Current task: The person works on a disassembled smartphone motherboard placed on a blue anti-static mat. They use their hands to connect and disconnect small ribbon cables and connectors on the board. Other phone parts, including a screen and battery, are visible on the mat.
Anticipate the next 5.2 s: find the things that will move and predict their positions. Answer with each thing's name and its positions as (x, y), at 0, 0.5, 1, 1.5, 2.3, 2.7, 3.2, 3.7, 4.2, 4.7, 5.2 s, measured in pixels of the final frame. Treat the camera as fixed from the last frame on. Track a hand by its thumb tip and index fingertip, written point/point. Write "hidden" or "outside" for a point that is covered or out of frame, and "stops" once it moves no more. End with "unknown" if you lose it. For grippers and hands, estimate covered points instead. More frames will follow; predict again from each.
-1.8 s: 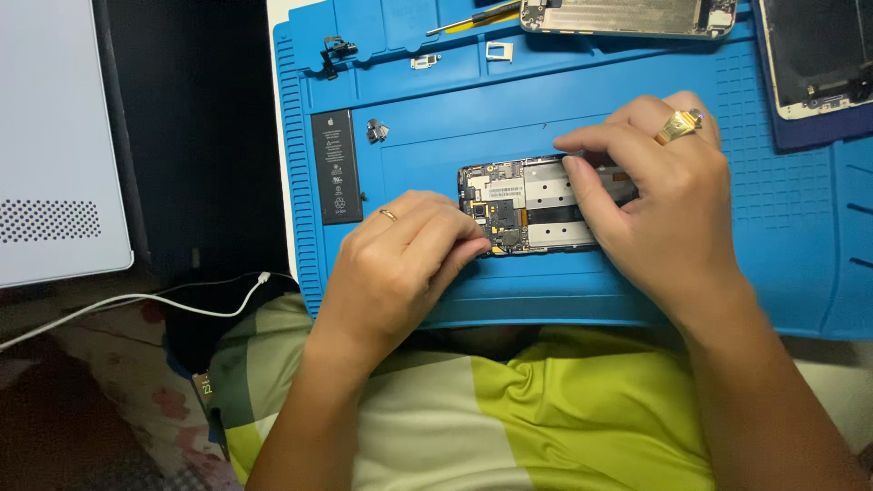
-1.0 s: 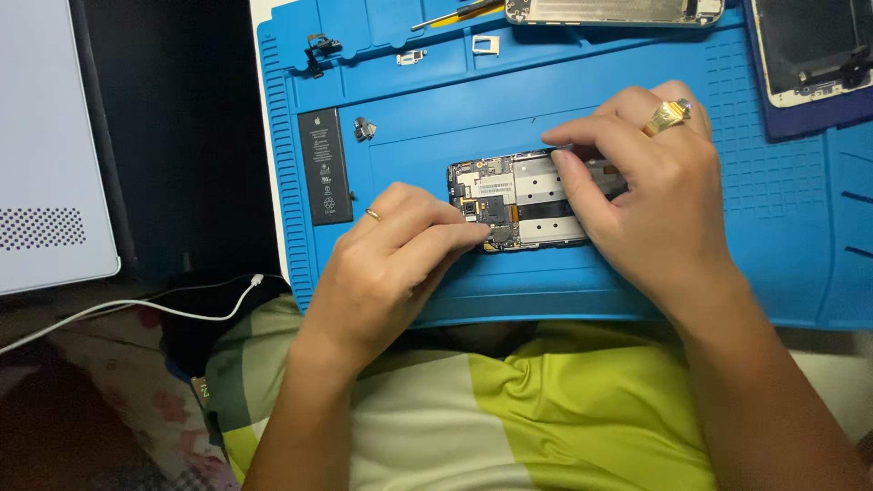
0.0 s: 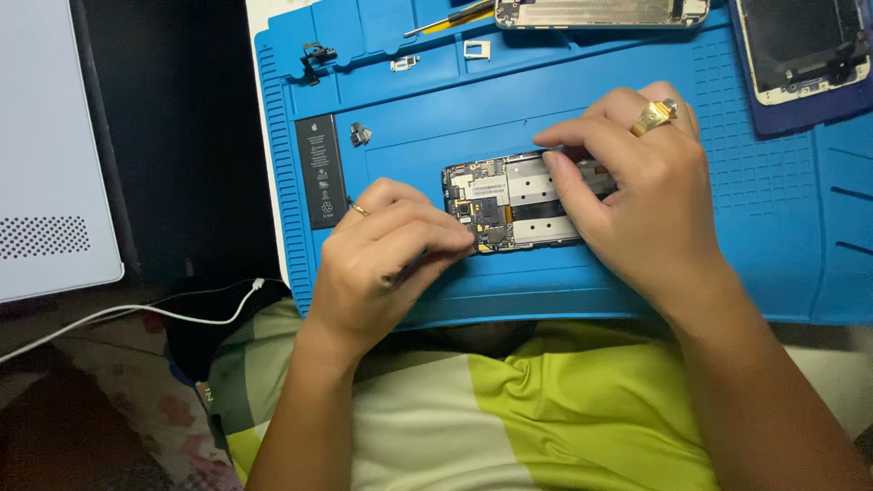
right hand: (553, 149)/(545, 150) (481, 248)/(472, 242) (484, 244)/(452, 225) (471, 244)/(452, 219) (468, 240)/(445, 216) (466, 243)/(447, 220) (466, 237)/(444, 216) (466, 246)/(447, 216) (460, 242)/(449, 215) (470, 241)/(451, 205) (468, 242)/(452, 209)

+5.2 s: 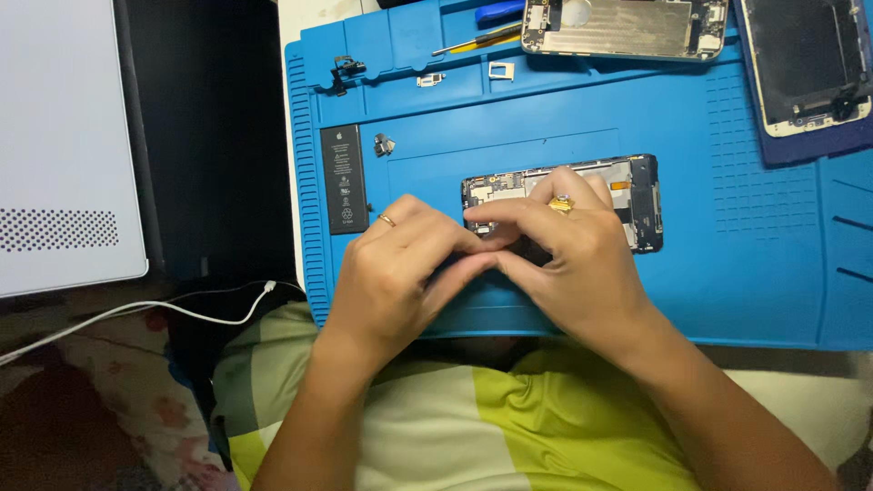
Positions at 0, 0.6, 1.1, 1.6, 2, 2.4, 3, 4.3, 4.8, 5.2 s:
small silver metal bit: hidden hidden hidden hidden hidden hidden (470, 279) (484, 256) stops
left hand: (494, 261)/(475, 255) (501, 264)/(476, 254) (484, 255)/(482, 252) (483, 257)/(489, 254) (474, 254)/(494, 252) (483, 262)/(487, 262) (452, 265)/(444, 259) (480, 263)/(482, 252) (486, 246)/(487, 238) (476, 255)/(475, 253)
right hand: (485, 253)/(473, 221) (481, 251)/(474, 220) (499, 253)/(496, 218) (531, 221)/(516, 205) (537, 213)/(517, 203) (536, 211)/(516, 205) (542, 207)/(519, 202) (495, 249)/(497, 245) (488, 243)/(506, 253) (549, 221)/(509, 204)

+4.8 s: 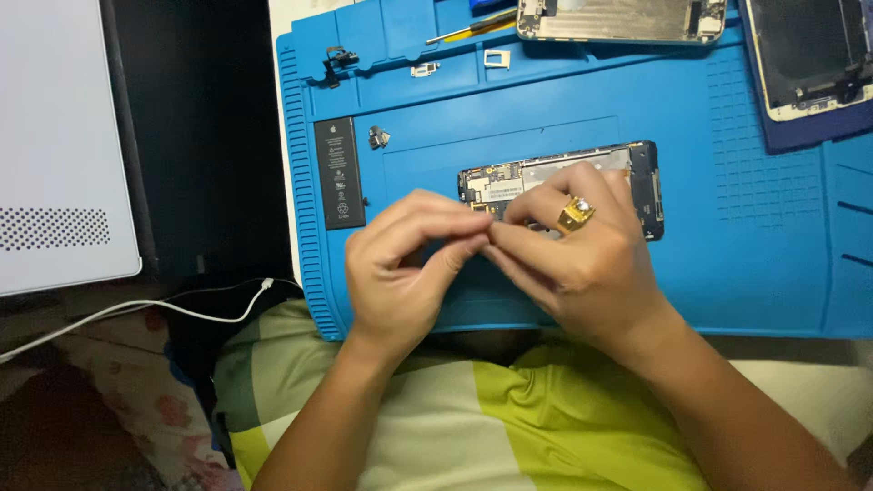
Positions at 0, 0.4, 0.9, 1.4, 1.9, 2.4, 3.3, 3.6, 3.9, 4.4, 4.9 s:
left hand: (484, 238)/(485, 230) (474, 247)/(473, 245) (473, 256)/(481, 243) (487, 258)/(500, 239) (488, 254)/(507, 273) (492, 253)/(492, 263) (422, 267)/(417, 269) (396, 226)/(399, 215) (374, 212)/(389, 206) (376, 284)/(424, 260) (262, 253)/(267, 234)
right hand: (486, 234)/(504, 244) (547, 211)/(507, 194) (554, 208)/(509, 193) (547, 211)/(511, 194) (555, 207)/(523, 211) (551, 204)/(521, 203) (615, 253)/(598, 244) (675, 276)/(644, 281) outside/(827, 329) outside (726, 136)/(749, 91)

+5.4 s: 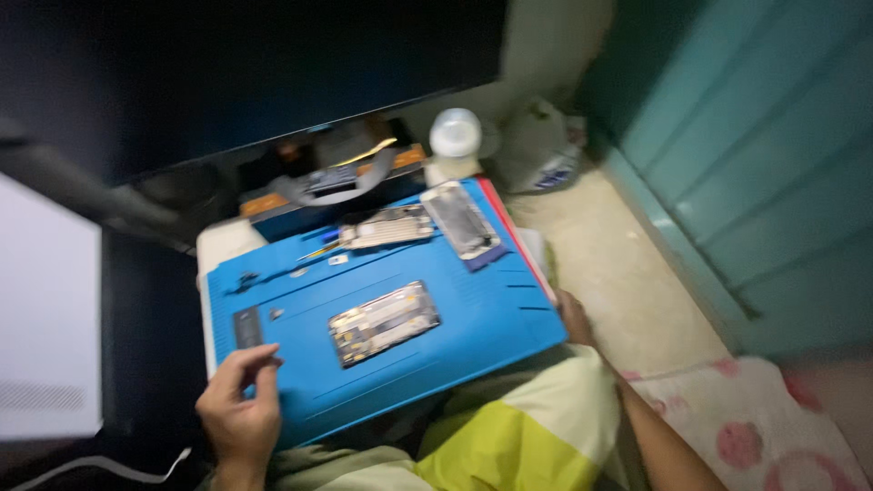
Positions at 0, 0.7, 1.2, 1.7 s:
silver drink can: (523, 294) (616, 324) (646, 469) hidden
left hand: (265, 368)/(275, 356) (262, 406)/(255, 397) (257, 401)/(247, 391) (277, 384)/(266, 370)
right hand: (547, 310)/(545, 289) (591, 356)/(626, 322) outside/(659, 446) outside

